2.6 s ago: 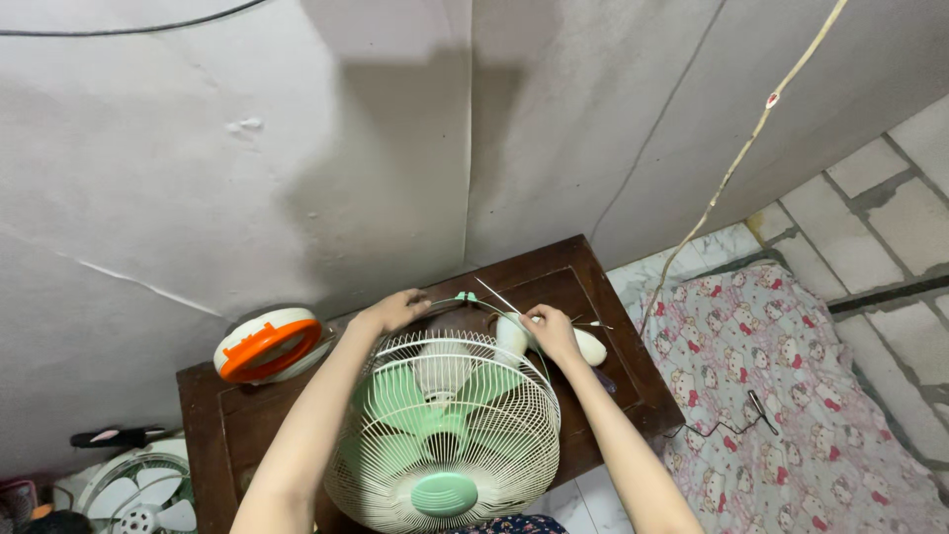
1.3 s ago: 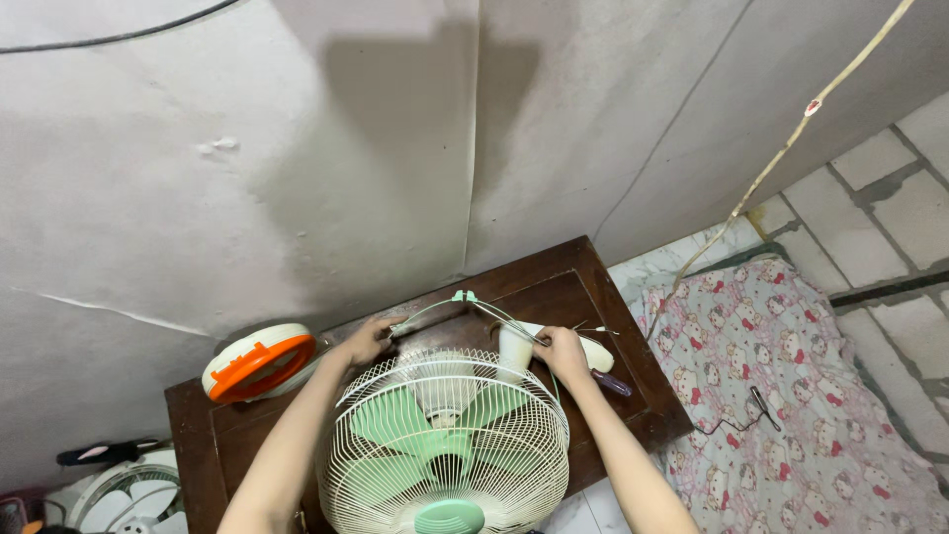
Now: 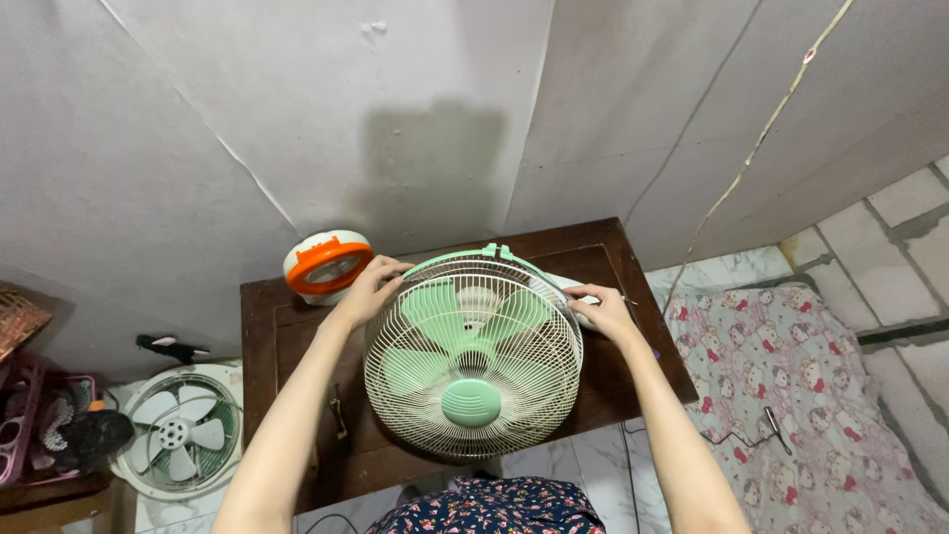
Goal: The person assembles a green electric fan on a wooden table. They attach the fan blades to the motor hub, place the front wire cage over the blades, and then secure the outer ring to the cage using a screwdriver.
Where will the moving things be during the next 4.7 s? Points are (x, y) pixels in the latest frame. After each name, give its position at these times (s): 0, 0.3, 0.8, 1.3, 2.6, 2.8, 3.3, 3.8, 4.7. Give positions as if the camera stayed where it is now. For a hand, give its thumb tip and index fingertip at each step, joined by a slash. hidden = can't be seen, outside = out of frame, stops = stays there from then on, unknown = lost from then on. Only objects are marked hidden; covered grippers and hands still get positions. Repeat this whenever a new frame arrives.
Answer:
thin green fan rim ring: (491, 252) (486, 260) (486, 267) (494, 266) (502, 269) (500, 268) (504, 265) (503, 266) (487, 262)
purple-handled screwdriver: (584, 304) (586, 310) (592, 324) (591, 320) (575, 292) (570, 288) (564, 278) stops
left hand: (401, 281)/(413, 267) (397, 291)/(407, 275) (388, 313)/(406, 282) (424, 297)/(427, 273) (480, 283)/(491, 262) (482, 280)/(490, 262) (487, 282)/(498, 259) (513, 280)/(493, 261) (496, 273)/(489, 256)
right hand: (569, 305)/(566, 292) (566, 309)/(567, 296) (566, 314)/(568, 302) (569, 314)/(571, 303) (556, 293)/(553, 278) (549, 289)/(549, 279) (550, 286)/(546, 278) (550, 287)/(548, 280) (559, 277)/(550, 271)

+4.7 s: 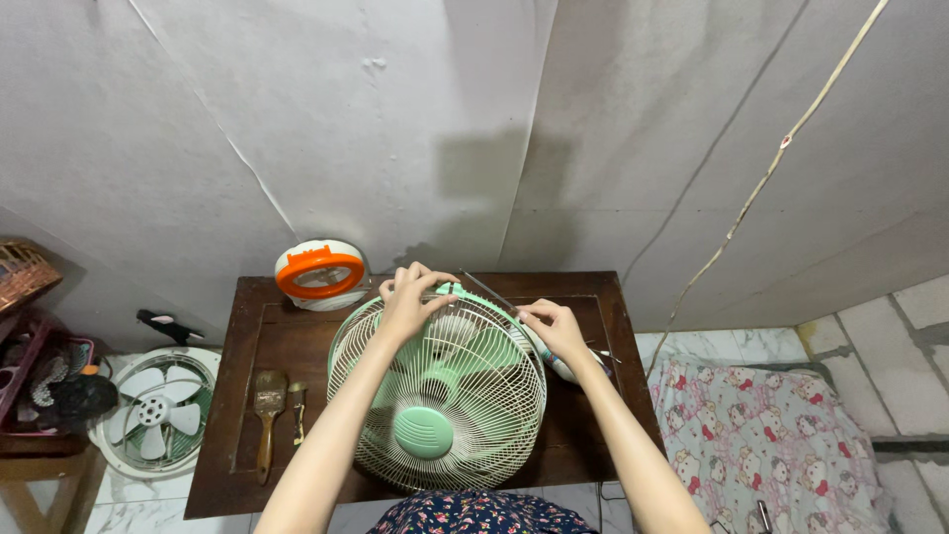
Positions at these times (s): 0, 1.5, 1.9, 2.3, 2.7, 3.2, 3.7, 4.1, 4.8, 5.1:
thin green fan rim ring: (452, 289) (432, 288) (432, 287) (430, 287) (430, 287) (431, 289) (425, 288) (422, 293) stops
purple-handled screwdriver: (531, 317) (540, 302) (542, 300) (538, 303) (539, 304) (537, 307) (535, 301) (531, 296) (529, 306) (525, 306)
left hand: (456, 301)/(454, 283) (432, 296)/(425, 279) (434, 296)/(426, 278) (433, 299)/(426, 271) (430, 299)/(427, 276) (432, 299)/(430, 278) (429, 295)/(428, 280) (424, 298)/(423, 283) stops
right hand: (521, 316)/(515, 309) (511, 303)/(509, 294) (509, 297)/(510, 292) (506, 298)/(507, 295) (507, 301)/(510, 299) (504, 300)/(508, 302) (510, 306)/(507, 293) (502, 301)/(498, 289) (492, 301)/(498, 302) (502, 309)/(505, 299)

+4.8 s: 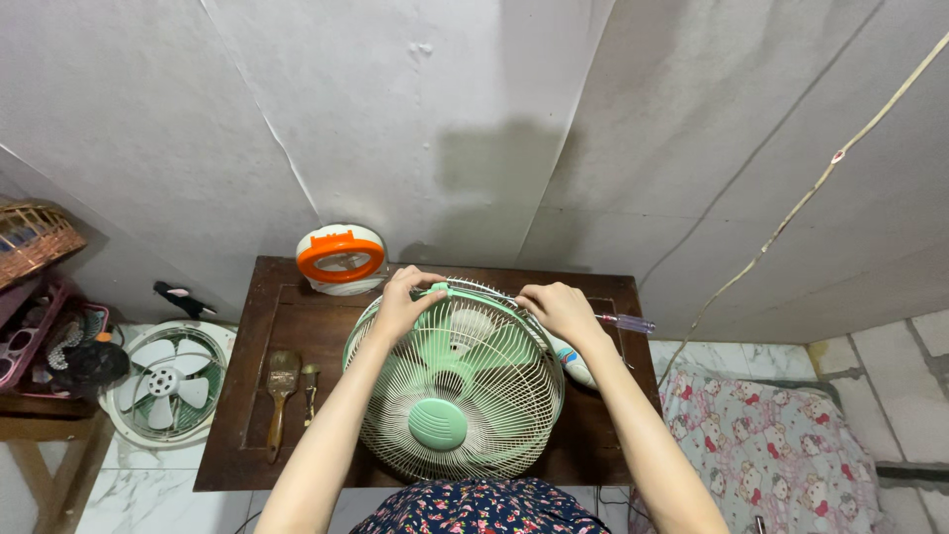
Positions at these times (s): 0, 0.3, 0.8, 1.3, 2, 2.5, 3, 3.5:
left hand: (444, 294)/(443, 279) (443, 293)/(442, 276) (444, 290)/(443, 275) (436, 287)/(435, 273) (431, 290)/(429, 274) (426, 293)/(425, 278) stops
right hand: (516, 299)/(521, 300) (526, 308)/(530, 298) (523, 302)/(528, 302) (522, 309)/(522, 298) (558, 304)/(542, 285) (548, 308)/(533, 289) (542, 304)/(540, 295) (540, 306)/(543, 300)

